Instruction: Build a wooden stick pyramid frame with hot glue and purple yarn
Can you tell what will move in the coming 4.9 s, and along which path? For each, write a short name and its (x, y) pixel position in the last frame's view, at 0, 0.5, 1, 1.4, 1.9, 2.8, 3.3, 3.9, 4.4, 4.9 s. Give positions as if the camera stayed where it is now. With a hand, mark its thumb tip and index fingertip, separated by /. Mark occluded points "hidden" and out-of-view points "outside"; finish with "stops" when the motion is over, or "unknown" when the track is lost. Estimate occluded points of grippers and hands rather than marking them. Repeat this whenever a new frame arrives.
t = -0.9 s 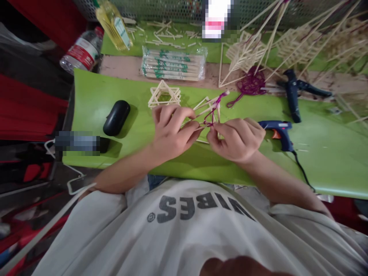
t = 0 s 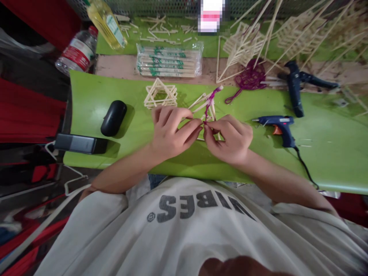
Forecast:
left hand: (197, 129)/(200, 123) (202, 126)/(201, 120) (211, 128)/(199, 119) (203, 116)/(196, 117) (201, 117)/(197, 119) (201, 122)/(197, 122) (200, 121)/(197, 122) (205, 130)/(200, 123) (204, 130)/(194, 126) (202, 138)/(198, 124)
right hand: (208, 126)/(207, 128) (205, 126)/(206, 128) (207, 126)/(209, 132) (208, 124)/(206, 128) (212, 124)/(209, 130) (209, 127)/(210, 130) (208, 122)/(202, 117) (207, 122)/(202, 118) (206, 125)/(201, 121) (205, 126)/(201, 122)

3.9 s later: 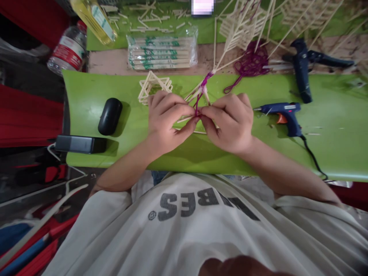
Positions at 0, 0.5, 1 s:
left hand: (201, 123)/(195, 116) (199, 123)/(189, 119) (199, 131)/(193, 117)

